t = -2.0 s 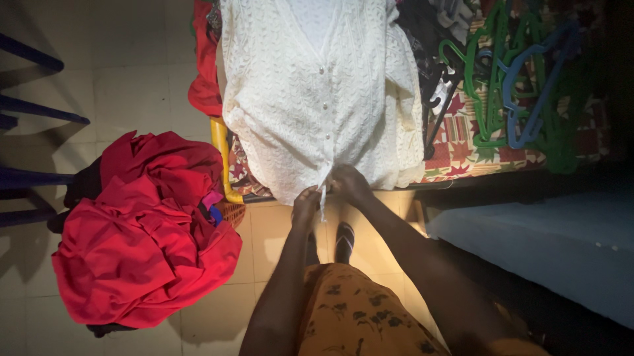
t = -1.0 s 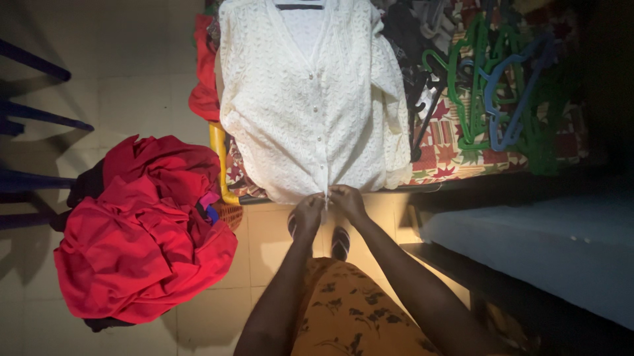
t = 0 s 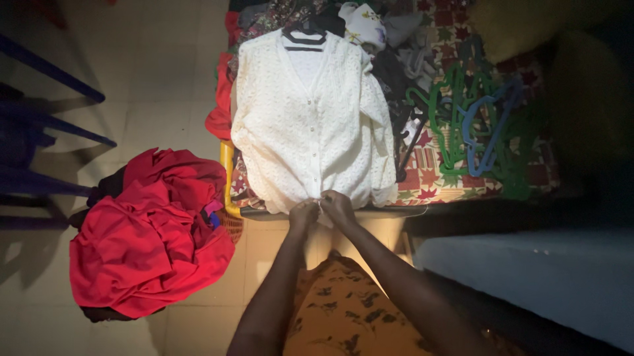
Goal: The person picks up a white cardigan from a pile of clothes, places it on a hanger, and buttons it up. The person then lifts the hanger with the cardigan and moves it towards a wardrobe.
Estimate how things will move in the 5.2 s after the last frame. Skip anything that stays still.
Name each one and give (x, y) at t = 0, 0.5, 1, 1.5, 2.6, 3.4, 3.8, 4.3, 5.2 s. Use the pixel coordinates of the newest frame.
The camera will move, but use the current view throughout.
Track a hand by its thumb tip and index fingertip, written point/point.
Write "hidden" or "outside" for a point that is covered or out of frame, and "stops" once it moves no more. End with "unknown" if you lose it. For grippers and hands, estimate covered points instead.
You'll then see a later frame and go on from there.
white knit cardigan: (313, 125) (313, 127) (317, 127) (307, 134) (310, 136) (319, 147) (318, 145) (305, 139) (404, 161)
black plastic hanger: (304, 36) (304, 36) (304, 36) (304, 36) (304, 36) (304, 36) (296, 41) (321, 44) (498, 114)
left hand: (316, 201)/(319, 206) (318, 205)/(316, 212) (289, 185)/(283, 181) (273, 166)/(274, 161) (266, 138)/(266, 134) (267, 88)/(255, 78) (275, 74)/(270, 70) (265, 81)/(270, 80) (302, 130)/(311, 122)
right hand: (320, 201)/(322, 197) (324, 202)/(328, 197) (346, 183)/(351, 177) (371, 180)/(396, 169) (493, 128)/(505, 126) (361, 145)/(364, 140) (374, 144)/(377, 139) (382, 99)/(403, 72) (559, 186)/(576, 170)

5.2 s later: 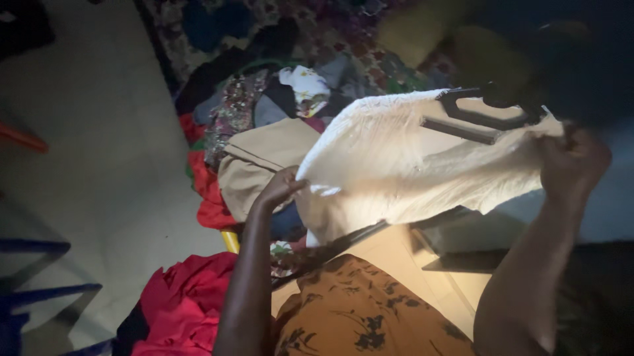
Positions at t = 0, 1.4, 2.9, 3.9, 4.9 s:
white knit cardigan: (411, 173) (500, 292) outside outside outside
black plastic hanger: (480, 107) outside outside outside outside
left hand: (308, 182)/(311, 173) (437, 180)/(428, 186) (614, 354)/(596, 328) (578, 334)/(579, 317) outside/(624, 343)
right hand: (544, 144)/(550, 127) outside outside outside outside

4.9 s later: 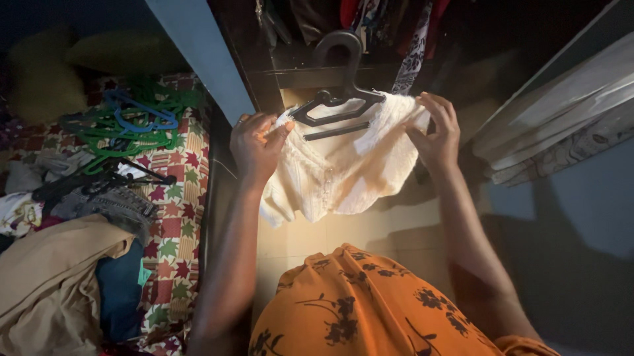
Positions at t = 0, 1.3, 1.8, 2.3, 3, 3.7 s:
white knit cardigan: (342, 168) (347, 172) (357, 170) (355, 177) (387, 198) (421, 186)
black plastic hanger: (337, 101) (354, 107) (356, 109) (361, 119) (388, 140) (441, 124)
left hand: (291, 125)/(279, 120) (299, 129)/(292, 118) (311, 133)/(304, 121) (312, 133)/(302, 127) (341, 145)/(335, 136) (363, 124)/(363, 113)
right hand: (409, 125)/(418, 102) (404, 122)/(411, 104) (415, 120)/(423, 105) (422, 149)/(429, 134) (453, 181)/(459, 175) (516, 181)/(519, 174)

